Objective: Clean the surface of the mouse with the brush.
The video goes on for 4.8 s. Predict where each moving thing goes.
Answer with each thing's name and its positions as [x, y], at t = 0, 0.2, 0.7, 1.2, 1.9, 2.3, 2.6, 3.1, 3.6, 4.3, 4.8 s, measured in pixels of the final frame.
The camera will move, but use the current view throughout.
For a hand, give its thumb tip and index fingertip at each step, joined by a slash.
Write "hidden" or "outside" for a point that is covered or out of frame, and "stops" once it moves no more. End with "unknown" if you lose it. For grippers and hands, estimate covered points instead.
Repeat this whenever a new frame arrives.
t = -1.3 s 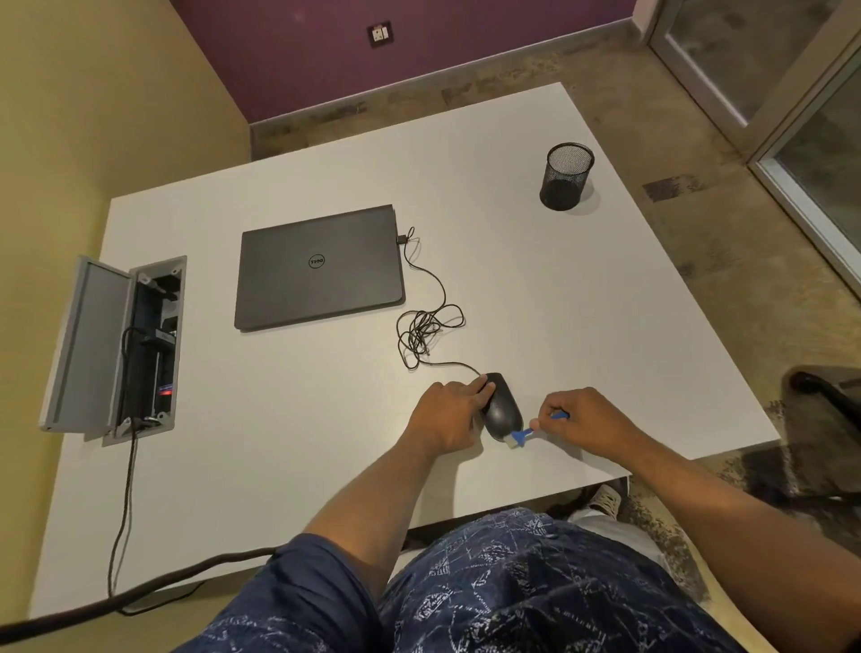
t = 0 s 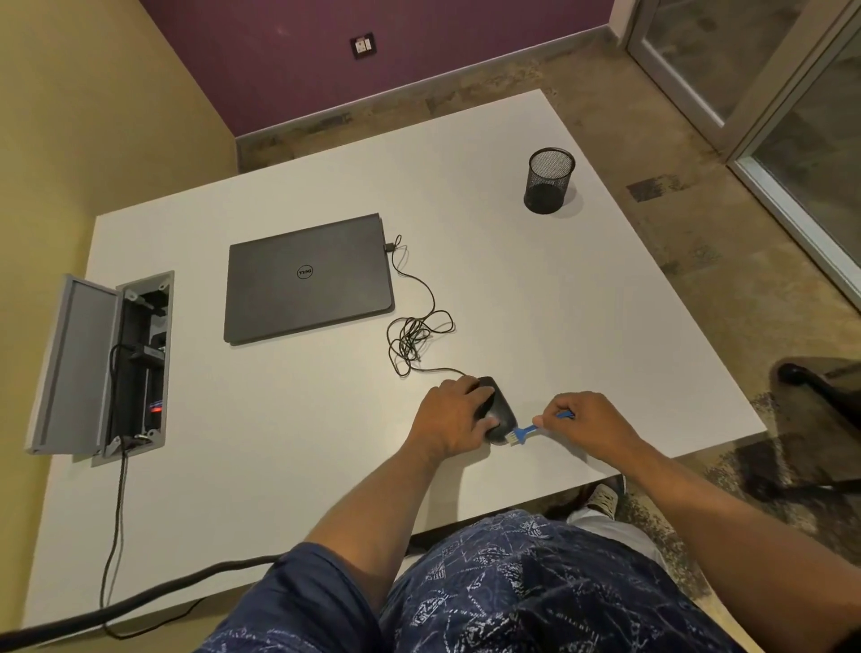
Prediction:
small blue brush: [537, 427] [528, 432] [514, 436] [516, 444] [506, 443] [552, 401] [521, 392] [522, 386] [514, 392] [497, 366] [501, 368]
left hand: [492, 420]/[487, 390] [491, 422]/[486, 388] [489, 422]/[488, 388] [489, 421]/[487, 389] [487, 423]/[487, 386] [487, 424]/[481, 374] [501, 435]/[464, 369] [495, 438]/[461, 371] [485, 434]/[451, 374] [484, 437]/[491, 415] [490, 430]/[495, 417]
right hand: [535, 421]/[546, 431] [527, 429]/[538, 437] [512, 434]/[525, 435] [515, 441]/[526, 438] [502, 441]/[512, 440] [550, 394]/[561, 409] [526, 386]/[533, 404] [529, 373]/[538, 394] [516, 384]/[527, 399] [495, 362]/[510, 372] [501, 364]/[513, 372]

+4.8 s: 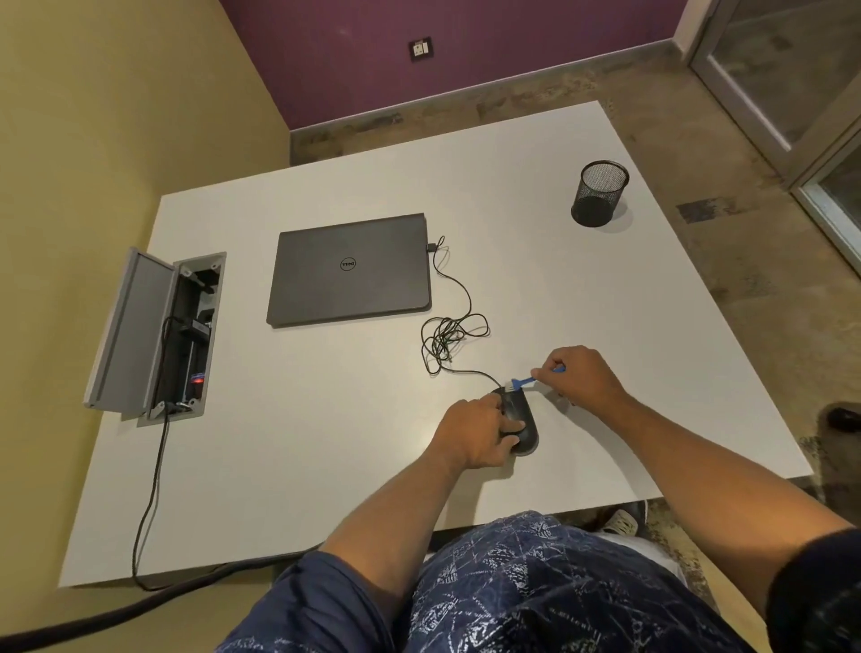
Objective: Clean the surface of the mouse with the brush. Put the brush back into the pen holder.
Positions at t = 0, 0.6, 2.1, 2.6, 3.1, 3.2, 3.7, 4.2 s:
small blue brush: [534, 377] [558, 404] [566, 378] [590, 268] [609, 183] [614, 174] [612, 181] [606, 186]
left hand: [517, 438]/[523, 426] [516, 442]/[506, 401] [542, 382]/[537, 357] [576, 269]/[571, 276] [601, 188]/[601, 191] [609, 176]/[602, 177] [593, 218]/[587, 184] [593, 230]/[585, 185]
right hand: [535, 373]/[546, 382] [557, 398]/[571, 409] [562, 375]/[571, 379] [584, 267]/[589, 269] [619, 177]/[613, 175] [628, 165]/[623, 164] [627, 172]/[619, 167] [628, 197]/[617, 177]

